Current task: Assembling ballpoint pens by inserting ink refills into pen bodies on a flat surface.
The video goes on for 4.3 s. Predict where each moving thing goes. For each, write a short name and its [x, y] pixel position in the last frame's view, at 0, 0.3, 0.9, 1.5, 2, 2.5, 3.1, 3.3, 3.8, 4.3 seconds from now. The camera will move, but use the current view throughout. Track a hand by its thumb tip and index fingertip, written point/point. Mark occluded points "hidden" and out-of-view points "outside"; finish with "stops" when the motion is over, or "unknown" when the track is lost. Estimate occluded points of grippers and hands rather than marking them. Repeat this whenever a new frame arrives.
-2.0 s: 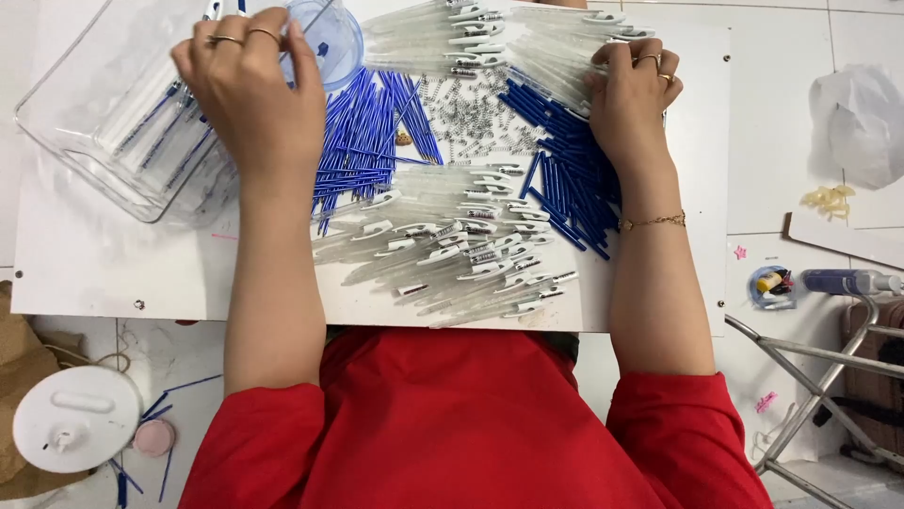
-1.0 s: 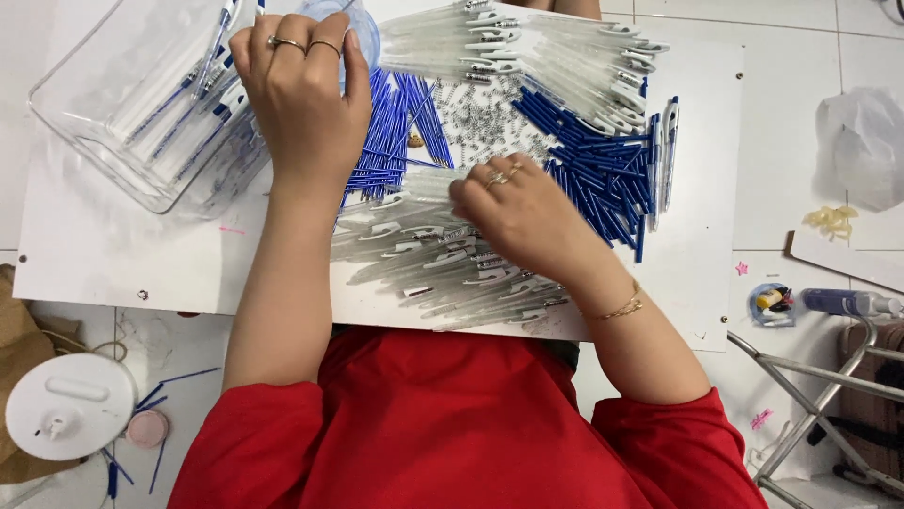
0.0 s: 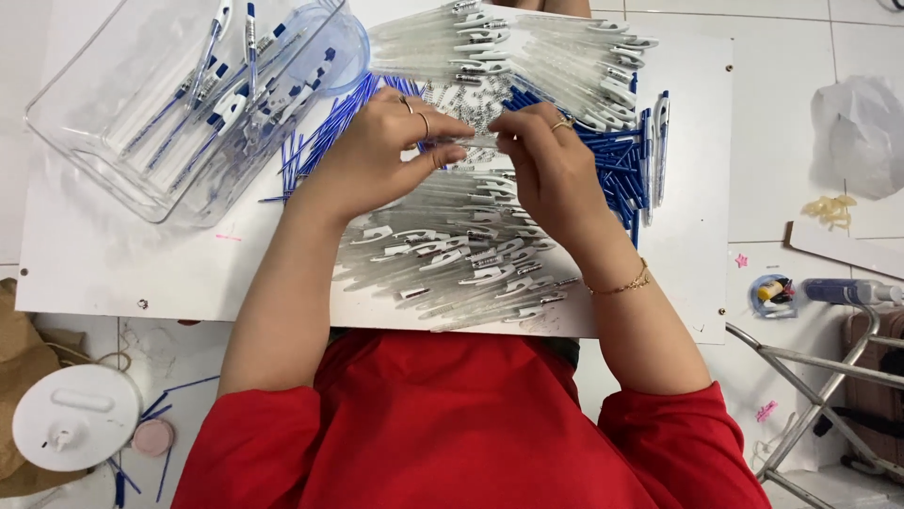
clear pen barrel with white clip: [473, 141] [389, 74] [430, 66] [411, 54] [421, 61] [438, 59] [452, 67] [455, 67] [462, 70] [465, 85]
thin blue ink refill: hidden hidden hidden hidden hidden [455, 124] [483, 140] [484, 140] [488, 146] [536, 129]
left hand: [464, 158]/[470, 139] [380, 58]/[382, 52] [409, 124]/[386, 91] [382, 122]/[372, 86] [390, 127]/[382, 95] [441, 135]/[434, 127] [461, 160]/[439, 135] [462, 162]/[440, 138] [466, 161]/[445, 141] [455, 102]/[446, 132]
right hand: [506, 135]/[493, 126] [533, 118]/[528, 114] [509, 138]/[510, 139] [516, 139]/[508, 128] [530, 138]/[529, 124] [532, 122]/[526, 113] [538, 109]/[537, 99] [534, 110]/[532, 100] [513, 135]/[513, 121] [547, 105]/[538, 98]

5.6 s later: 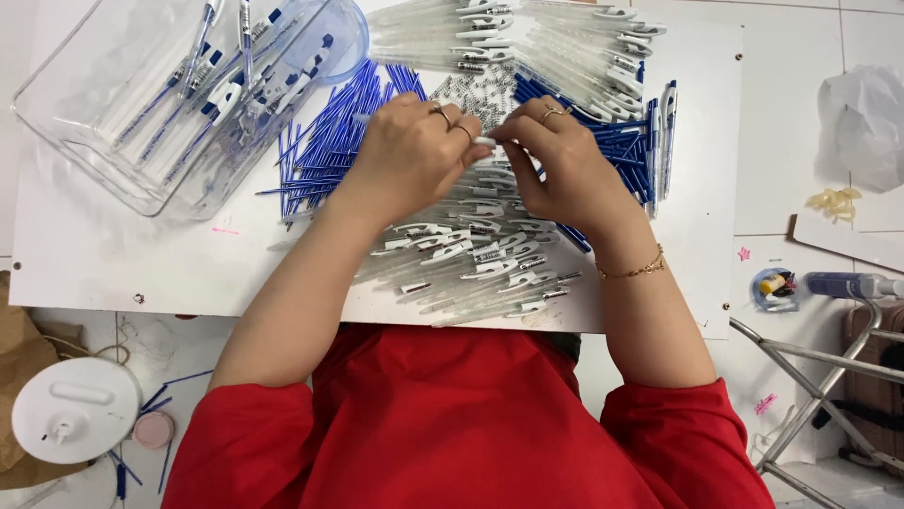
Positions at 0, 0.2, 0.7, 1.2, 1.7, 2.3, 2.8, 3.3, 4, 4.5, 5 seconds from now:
clear pen barrel with white clip: [431, 131] [430, 137] [404, 124] [399, 120] [389, 116] [385, 114] [384, 114] [393, 117] [421, 141] [397, 120] [278, 38]
thin blue ink refill: [500, 143] [502, 141] [507, 137] [498, 125] [486, 110] [486, 100] [490, 97] [488, 110] hidden hidden hidden
dark blue plastic tube: hidden hidden hidden hidden [553, 100] [542, 96] [549, 91] [529, 106] [499, 119] [475, 129] [304, 24]
left hand: [484, 136]/[466, 130] [497, 144]/[478, 144] [482, 124]/[457, 122] [472, 114]/[447, 107] [460, 100]/[433, 101] [458, 93]/[426, 95] [457, 93]/[426, 93] [470, 103]/[438, 102] [501, 136]/[477, 134] [495, 122]/[446, 117] [308, 6]/[281, 32]
right hand: [515, 147]/[499, 139] [514, 160]/[489, 106] [551, 96]/[546, 96] [546, 120]/[550, 106] [549, 101]/[549, 98] [544, 96]/[535, 81] [551, 90]/[545, 76] [534, 101]/[522, 92] [545, 144]/[460, 94] [612, 139]/[554, 34] [542, 101]/[536, 51]

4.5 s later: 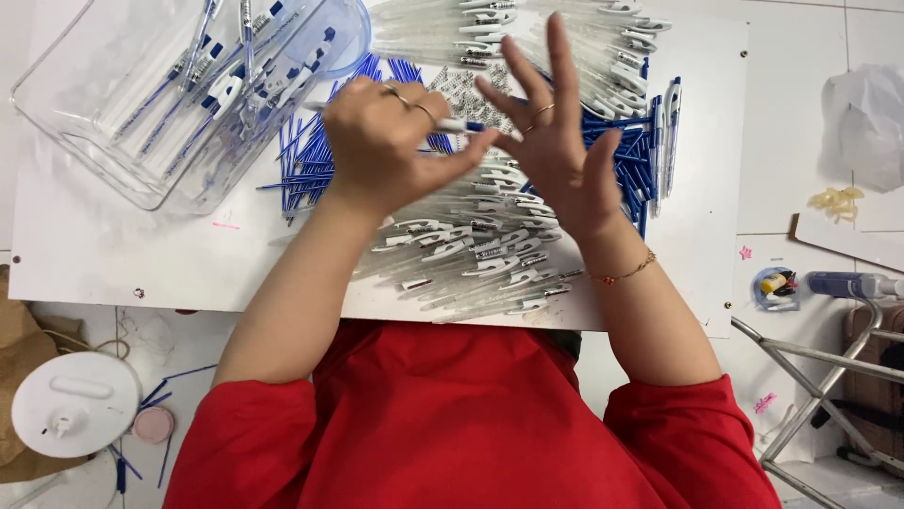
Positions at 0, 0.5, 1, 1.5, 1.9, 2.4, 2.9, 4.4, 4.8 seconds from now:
clear pen barrel with white clip: [395, 117] [276, 35] [230, 78] [193, 114] [193, 114] [193, 114] [193, 114] hidden hidden
dark blue plastic tube: [475, 127] [302, 21] hidden hidden hidden hidden hidden hidden hidden
thin blue ink refill: hidden hidden hidden hidden hidden [407, 56] [418, 62] [465, 85] [458, 72]
left hand: [494, 119]/[445, 115] [306, 2]/[280, 29] [267, 12]/outside [402, 107]/[390, 96] [408, 115]/[389, 110] [413, 60]/[408, 60] [424, 65]/[418, 64] [471, 112]/[469, 101] [468, 110]/[464, 108]
right hand: [612, 136]/[554, 31] [542, 99]/[536, 48] [522, 130]/[512, 119] [520, 132]/[519, 134] [520, 122]/[517, 117] [483, 137]/[488, 129] [481, 139]/[484, 134] [487, 137]/[491, 130] [485, 132]/[490, 125]

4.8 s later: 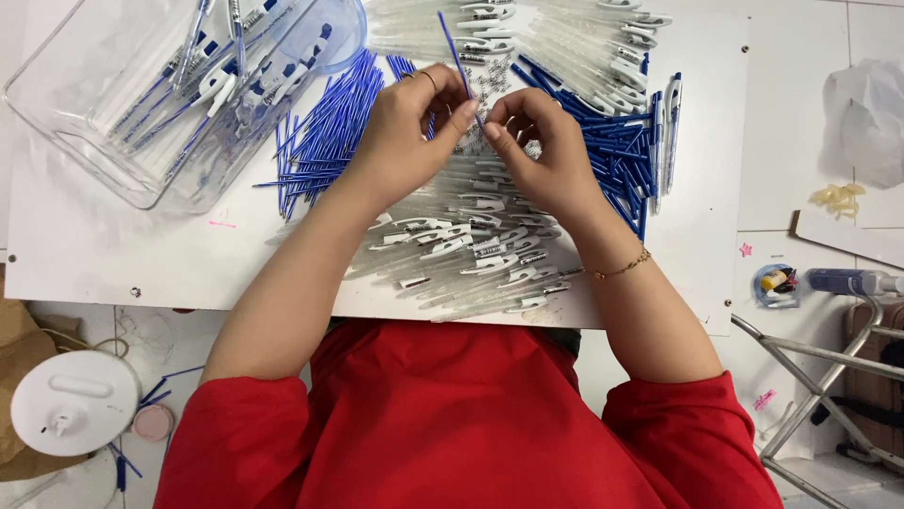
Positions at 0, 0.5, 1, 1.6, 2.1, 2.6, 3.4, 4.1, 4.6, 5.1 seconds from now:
thin blue ink refill: [460, 71] [430, 54] [413, 49] [404, 46] [398, 44] [395, 39] [399, 36] [387, 37] [377, 26] [440, 50]
clear pen barrel with white clip: hidden [465, 168] [541, 102] [511, 114] [508, 116] [494, 110] [481, 113] [475, 122] [376, 130] [388, 163]
left hand: [471, 110]/[466, 107] [448, 92]/[441, 94] [431, 74]/[422, 83] [423, 64]/[416, 71] [418, 62]/[413, 70] [424, 68]/[423, 74] [426, 67]/[428, 64] [416, 60]/[411, 49] [370, 36]/[393, 51] [426, 83]/[432, 99]
right hand: [488, 132]/[493, 124] [488, 169]/[493, 158] [520, 113]/[532, 90] [533, 110]/[513, 101] [542, 124]/[518, 105] [521, 121]/[508, 105] [497, 142]/[479, 147] [488, 165]/[486, 84] [544, 113]/[541, 99] [537, 121]/[538, 107]

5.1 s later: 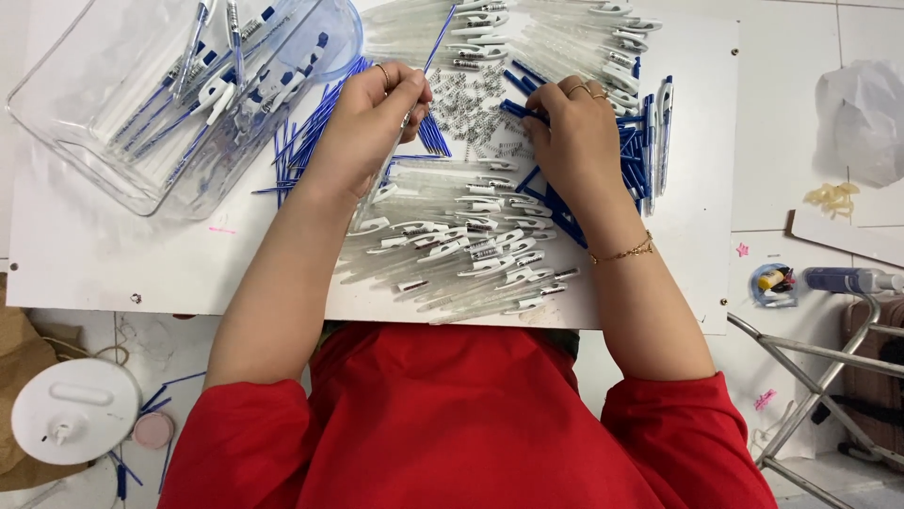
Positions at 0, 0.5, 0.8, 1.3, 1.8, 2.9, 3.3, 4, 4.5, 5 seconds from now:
thin blue ink refill: [435, 49] [470, 77] [480, 94] [486, 106] [491, 114] [487, 117] [480, 129] [436, 170] [441, 171] [435, 163]
clear pen barrel with white clip: [384, 163] [394, 172] [394, 181] [394, 191] [399, 192] [398, 193] [398, 192] [415, 184] [424, 186] [423, 179]
dark blue plastic tube: hidden hidden [547, 78] [557, 84] [550, 86] [538, 93] [520, 109] [487, 136] [487, 127] [480, 106]
left hand: [421, 83]/[427, 99] [448, 109]/[453, 123] [455, 120]/[459, 140] [460, 133]/[465, 149] [465, 140]/[467, 157] [460, 140]/[463, 157] [464, 145]/[466, 162] [463, 144]/[469, 130] [468, 144]/[462, 130] [462, 125]/[449, 114]
right hand: [532, 121]/[533, 107] [541, 106]/[543, 110] [553, 93]/[547, 72] [543, 87]/[536, 77] [538, 94]/[531, 84] [536, 99]/[522, 96] [524, 118]/[507, 116] [478, 146]/[478, 138] [519, 109]/[490, 82] [509, 129]/[510, 52]

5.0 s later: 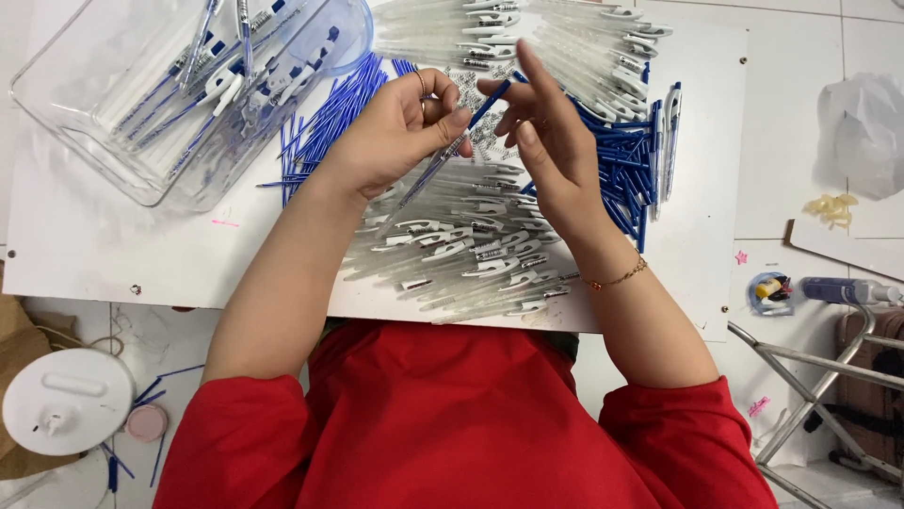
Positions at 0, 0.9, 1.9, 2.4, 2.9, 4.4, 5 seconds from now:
thin blue ink refill: [441, 160] [421, 158] hidden hidden hidden hidden hidden
clear pen barrel with white clip: [428, 175] [421, 157] [197, 31] hidden hidden hidden hidden
dark blue plastic tube: [487, 103] [449, 83] hidden hidden hidden hidden hidden
left hand: [469, 122]/[456, 111] [442, 86]/[423, 82] [194, 38]/[199, 16] [391, 116]/[400, 97] [402, 117]/[419, 107] [418, 104]/[435, 100] [437, 99]/[457, 99]
right hand: [517, 126]/[520, 49] [473, 189]/[487, 67] [553, 103]/[556, 87] [498, 152]/[483, 131] [504, 144]/[507, 139] [509, 128]/[509, 121] [505, 121]/[508, 108]

